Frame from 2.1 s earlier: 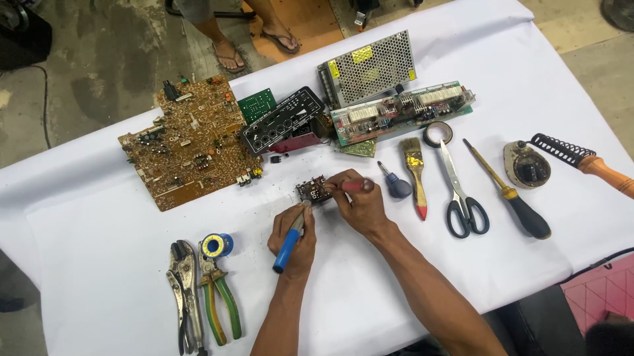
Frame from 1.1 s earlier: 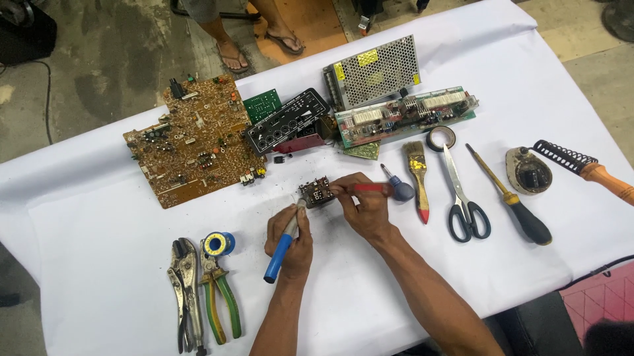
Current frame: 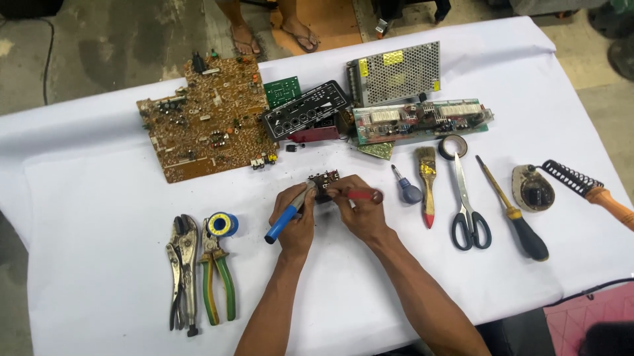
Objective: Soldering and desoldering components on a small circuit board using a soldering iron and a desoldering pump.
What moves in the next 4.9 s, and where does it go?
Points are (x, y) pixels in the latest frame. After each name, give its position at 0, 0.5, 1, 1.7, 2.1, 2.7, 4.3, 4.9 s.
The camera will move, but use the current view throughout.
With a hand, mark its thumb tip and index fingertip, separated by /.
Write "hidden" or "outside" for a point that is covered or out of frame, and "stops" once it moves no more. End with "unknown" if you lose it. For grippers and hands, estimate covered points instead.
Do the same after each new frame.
blue and silver desoldering pump: (289, 213) (291, 212) (290, 214) (290, 223) (269, 228) (261, 221) (286, 217) (292, 217)
red-handled screwdriver: (355, 194) (344, 199) (356, 185) (377, 192) (351, 197) (359, 202) (402, 205) (412, 289)
left hand: (310, 189)/(305, 186) (313, 189)/(307, 186) (310, 190)/(305, 188) (308, 193)/(305, 194) (284, 200)/(288, 201) (277, 201)/(282, 203) (315, 191)/(310, 189) (308, 202)/(302, 190)
right hand: (332, 188)/(330, 193) (328, 189)/(331, 193) (347, 179)/(346, 186) (364, 172)/(357, 175) (330, 189)/(330, 179) (339, 185)/(333, 179) (373, 189)/(361, 178) (368, 284)/(353, 284)

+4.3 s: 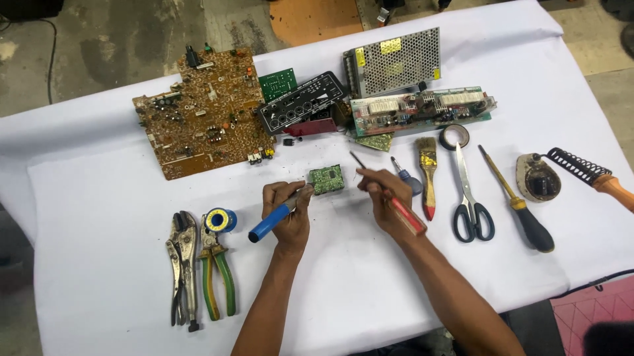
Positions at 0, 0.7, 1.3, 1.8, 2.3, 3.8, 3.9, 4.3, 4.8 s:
blue and silver desoldering pump: (281, 213) (289, 210) (286, 209) (277, 214) (279, 219) (268, 217) stops
red-handled screwdriver: (389, 197) (405, 280) (424, 271) (443, 263) (501, 180) (471, 162) stops
orange soldering iron: (608, 185) (608, 185) (608, 185) (608, 185) (608, 185) outside (621, 190) (513, 178) (382, 158)
left hand: (310, 186)/(305, 184) (303, 197)/(298, 185) (297, 195)/(293, 183) (289, 194)/(285, 185) (287, 200)/(279, 193) (320, 198)/(307, 172) (323, 196)/(307, 171) (320, 196)/(307, 173) (330, 188)/(313, 160)
right hand: (368, 183)/(356, 172) (359, 278)/(346, 278) unknown

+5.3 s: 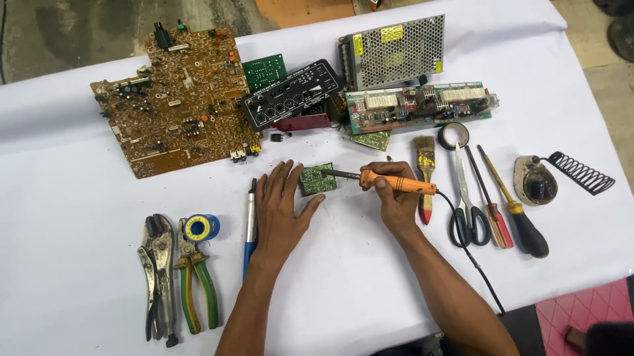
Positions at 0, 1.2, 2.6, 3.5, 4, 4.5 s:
orange soldering iron: (379, 180) (356, 206) (380, 196) (392, 198) (367, 214) (380, 218)
blue solder wire spool: (201, 227) (315, 221) (340, 215) (358, 202) (329, 223) (294, 232)
left hand: (323, 196)/(301, 166) (320, 228)/(328, 237) (316, 226)/(320, 221) (342, 243)/(347, 245) (308, 255)/(313, 248) (277, 222)/(286, 216)
right hand: (379, 176)/(379, 170) (332, 228)/(320, 207) (346, 209)/(343, 203) (372, 190)/(366, 198) (339, 212)/(334, 218) (338, 221)/(332, 203)

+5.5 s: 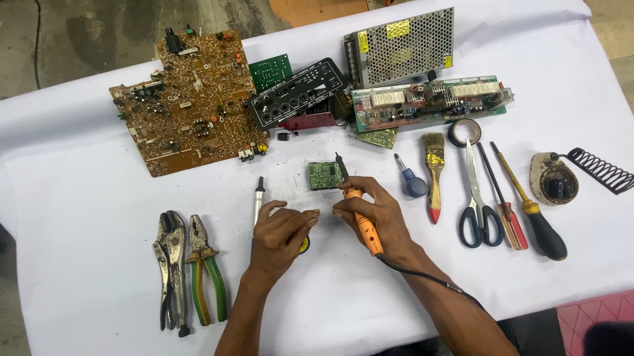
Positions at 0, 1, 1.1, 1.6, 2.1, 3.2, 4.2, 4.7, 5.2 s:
small green circuit board: (325, 175) (326, 176) (325, 175) (325, 175) (323, 177) (326, 195) (334, 196) (335, 195) (330, 192)
orange soldering iron: (359, 210) (355, 197) (352, 199) (362, 189) (346, 180) (352, 202) (372, 197) (379, 201) (358, 197)
blue solder wire spool: (302, 241) (293, 224) (297, 224) (294, 223) (288, 222) (297, 224) (292, 221) (290, 205) (284, 209)
left hand: (313, 219)/(317, 213) (320, 217)/(313, 190) (323, 214)/(319, 192) (314, 203)/(317, 198) (306, 200)/(308, 194) (317, 203)/(318, 199) (312, 200)/(314, 198) (307, 195)/(309, 192) (302, 191)/(303, 188)
right hand: (338, 209)/(337, 208) (338, 196)/(334, 196) (336, 198)/(330, 198) (343, 190)/(337, 184) (326, 189)/(322, 164) (335, 201)/(328, 196) (353, 188)/(347, 177) (362, 190)/(354, 180) (338, 202)/(334, 187)

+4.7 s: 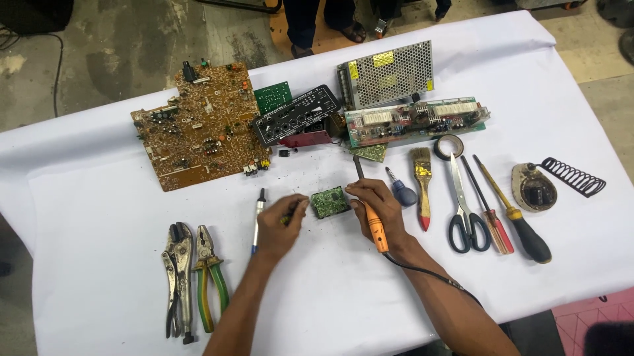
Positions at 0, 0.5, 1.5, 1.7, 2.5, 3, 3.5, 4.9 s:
small green circuit board: (330, 203) (326, 201) (323, 189) stops
orange soldering iron: (371, 208) (353, 206) (359, 200) (359, 200) (354, 206) (346, 207) (348, 202) (351, 202)
blue solder wire spool: (289, 213) (284, 216) hidden hidden hidden (264, 213) stops
left hand: (306, 205)/(307, 202) (300, 201)/(302, 199) (302, 197)/(301, 197) (303, 197)/(301, 197) (293, 204)/(296, 197) (318, 212)/(312, 196) (320, 208)/(322, 203) (315, 205)/(316, 203)
right hand: (355, 198)/(347, 189) (334, 211)/(330, 197) (344, 191)/(338, 178) (343, 190)/(337, 179) (339, 203)/(333, 200) (332, 206)/(326, 203) (334, 203)/(325, 201) (332, 199)/(329, 196)

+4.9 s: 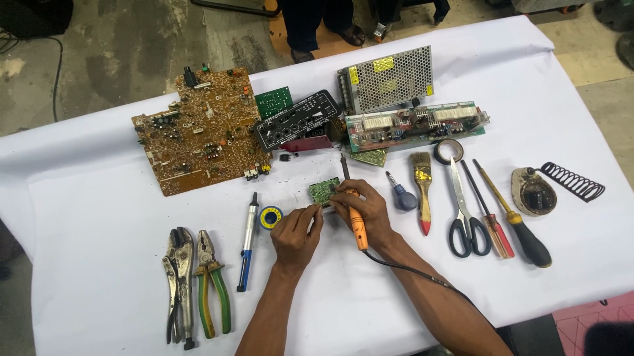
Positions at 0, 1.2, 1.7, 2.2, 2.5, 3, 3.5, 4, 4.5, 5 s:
orange soldering iron: (354, 205) (377, 211) (379, 216) (377, 210) (374, 211) (374, 216) stops
right hand: (334, 202)/(332, 198) (364, 211)/(366, 200) (365, 218)/(367, 201) (361, 210)/(371, 201) (366, 209)/(369, 204) (366, 211)/(369, 205) (359, 211)/(363, 205) stops

